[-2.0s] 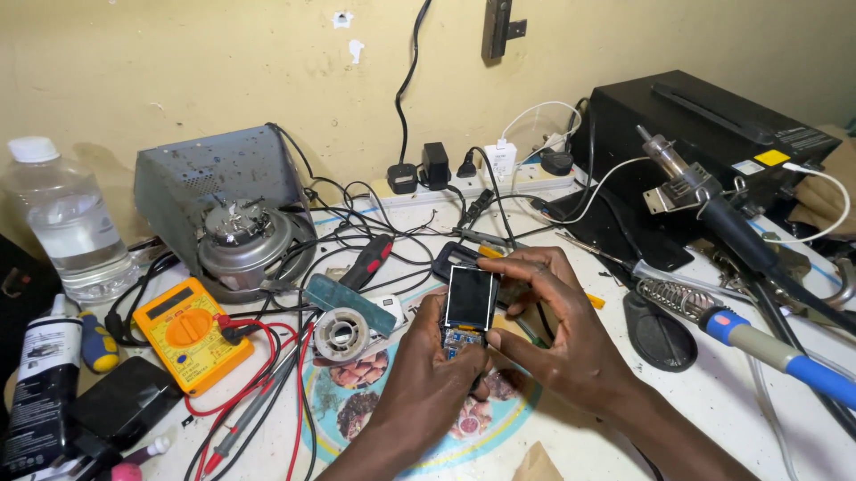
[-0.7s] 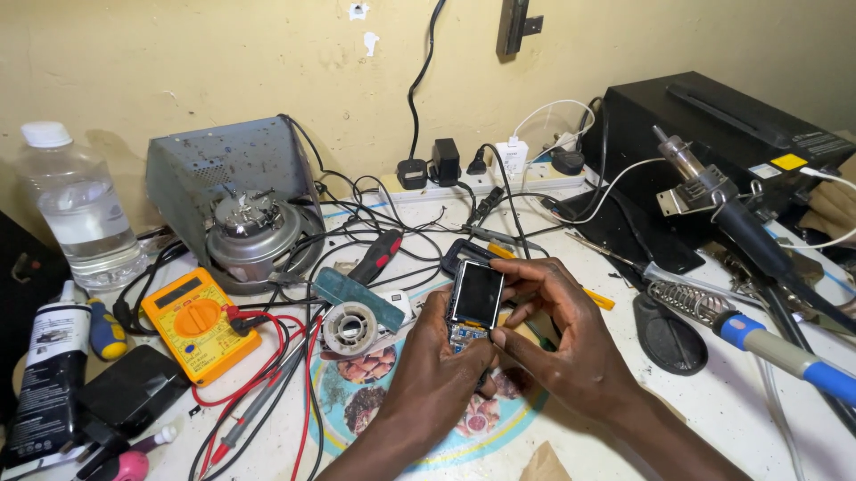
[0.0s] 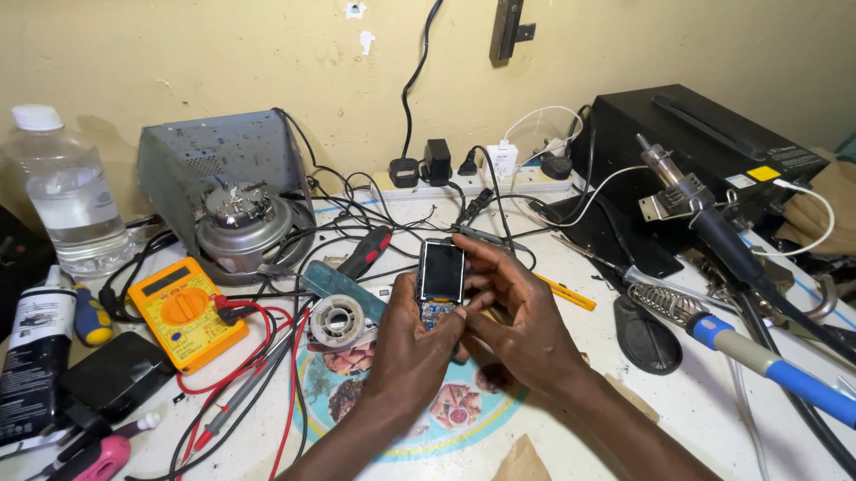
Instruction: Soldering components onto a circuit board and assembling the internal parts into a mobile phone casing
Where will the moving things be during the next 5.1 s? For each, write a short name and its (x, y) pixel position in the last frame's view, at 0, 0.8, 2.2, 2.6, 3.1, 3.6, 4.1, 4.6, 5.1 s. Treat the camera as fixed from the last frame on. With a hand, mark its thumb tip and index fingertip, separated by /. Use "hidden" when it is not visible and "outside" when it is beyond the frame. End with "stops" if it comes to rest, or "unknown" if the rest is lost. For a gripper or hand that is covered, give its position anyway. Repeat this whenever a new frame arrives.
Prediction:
opened phone body with screen and circuit board: (440, 297) (413, 286) (416, 286) (416, 288) (409, 302) (410, 316) stops
black phone front casing with keypad: (456, 255) (456, 255) (456, 255) (456, 255) (456, 255) (462, 270) (478, 242) (461, 284) (466, 278)
dark blue phone back cover: hidden hidden hidden hidden hidden hidden (479, 240) (465, 291) (467, 294)
left hand: (461, 309)/(404, 269) (432, 298)/(395, 255) (428, 298)/(417, 252) (432, 297)/(386, 254) (402, 274)/(373, 263) (400, 268)/(402, 269) (402, 271)/(383, 263) stops
right hand: (459, 307)/(456, 241) (439, 284)/(428, 279) (440, 299)/(432, 281) (439, 301)/(432, 278) (446, 297)/(432, 283) (479, 290)/(484, 264) (501, 256)/(501, 247) (468, 309)/(472, 286) (478, 310)/(482, 266)

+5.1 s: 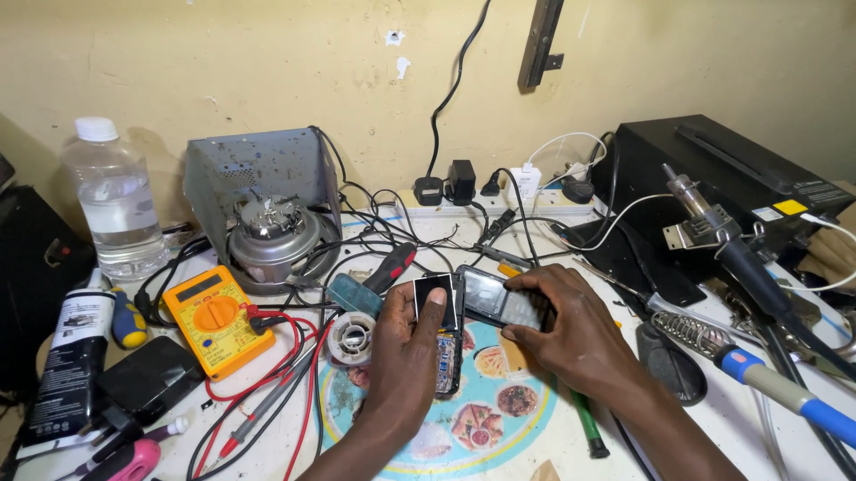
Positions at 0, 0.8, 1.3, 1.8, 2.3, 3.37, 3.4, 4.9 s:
opened phone body with screen and circuit board: (440, 334) (443, 333) (446, 332) (445, 332) (443, 321) (449, 305) stops
black phone front casing with keypad: (503, 299) (543, 280) (561, 262) (562, 272) (559, 279) (559, 275) (555, 274) (530, 261)
left hand: (435, 291)/(415, 279) (436, 288)/(412, 280) (438, 287)/(426, 283) (440, 288)/(427, 283) (444, 318)/(428, 282) (466, 339)/(418, 270) (465, 340)/(418, 270) (469, 357)/(424, 266)
right hand: (504, 330)/(508, 286) (570, 276)/(539, 248) (591, 248)/(501, 255) (591, 249)/(501, 259) (551, 287)/(505, 277) (548, 301)/(525, 273) (544, 299)/(526, 273) (550, 304)/(524, 258)

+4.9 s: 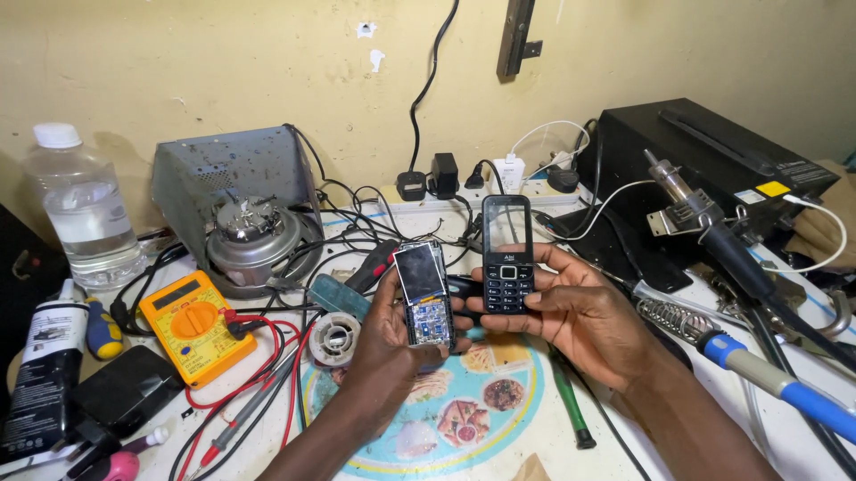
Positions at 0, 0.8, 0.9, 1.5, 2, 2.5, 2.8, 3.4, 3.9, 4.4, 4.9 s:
left hand: (448, 355)/(402, 264) (443, 362)/(400, 264) (444, 360)/(403, 263) (453, 342)/(410, 263) (450, 341)/(404, 264) (446, 339)/(404, 264) (443, 331)/(408, 263) (445, 336)/(410, 263) (440, 332)/(401, 263) stops
right hand: (526, 299)/(501, 253) (531, 282)/(506, 257) (531, 283)/(506, 257) (529, 288)/(507, 260) (527, 288)/(505, 262) (527, 288)/(507, 262) (530, 286)/(506, 262) (538, 280)/(504, 265) (545, 262)/(499, 259) stops

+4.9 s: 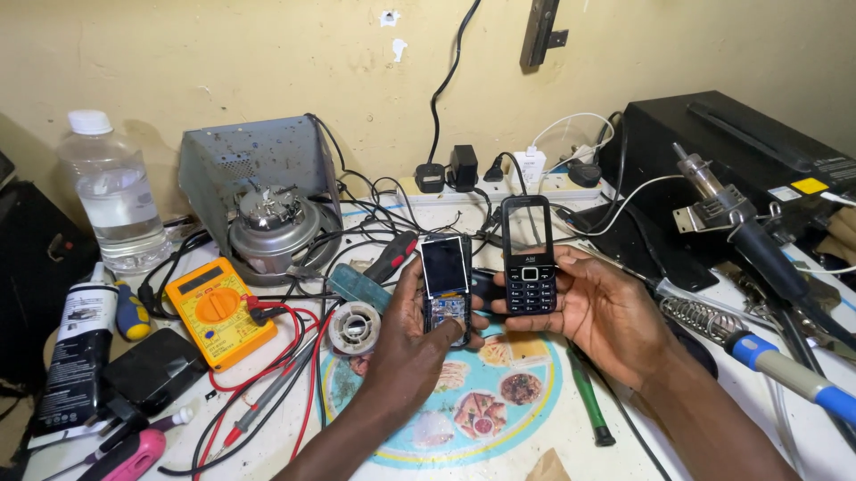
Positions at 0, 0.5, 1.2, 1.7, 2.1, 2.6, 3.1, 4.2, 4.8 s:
black phone front casing with keypad: (528, 257) (524, 261) (525, 260) (524, 263) (523, 265) (520, 267) (516, 273) (535, 262) (535, 263)
left hand: (457, 320)/(418, 254) (457, 321)/(419, 254) (456, 320)/(420, 254) (458, 311)/(451, 260) (461, 311)/(455, 263) (459, 313)/(455, 267) (454, 314)/(433, 257) (454, 314)/(424, 257) (457, 317)/(440, 262)
right hand: (560, 256)/(518, 257) (556, 262)/(514, 262) (548, 271)/(512, 261) (551, 268)/(509, 262) (549, 270)/(515, 268) (546, 273)/(512, 270) (537, 280)/(515, 282) (552, 262)/(521, 265) (553, 262)/(524, 266)

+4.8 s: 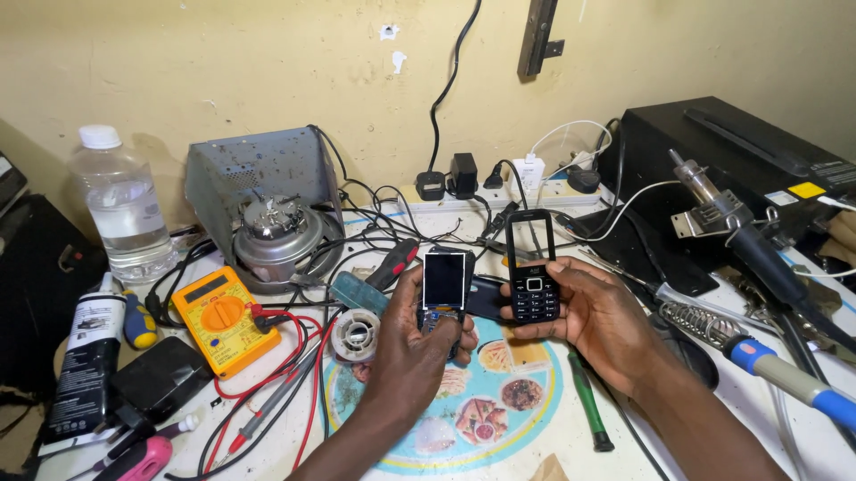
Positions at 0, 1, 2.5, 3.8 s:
opened phone body with screen and circuit board: (444, 307) (447, 309) (452, 312) (424, 296)
black phone front casing with keypad: (532, 267) (528, 268) (486, 360) (478, 358)
left hand: (455, 321)/(439, 268) (456, 324)/(425, 264) (463, 325)/(437, 268) (432, 305)/(419, 265)
right hand: (549, 266)/(521, 271) (545, 266)/(520, 268) (495, 334)/(486, 324) (527, 322)/(536, 322)

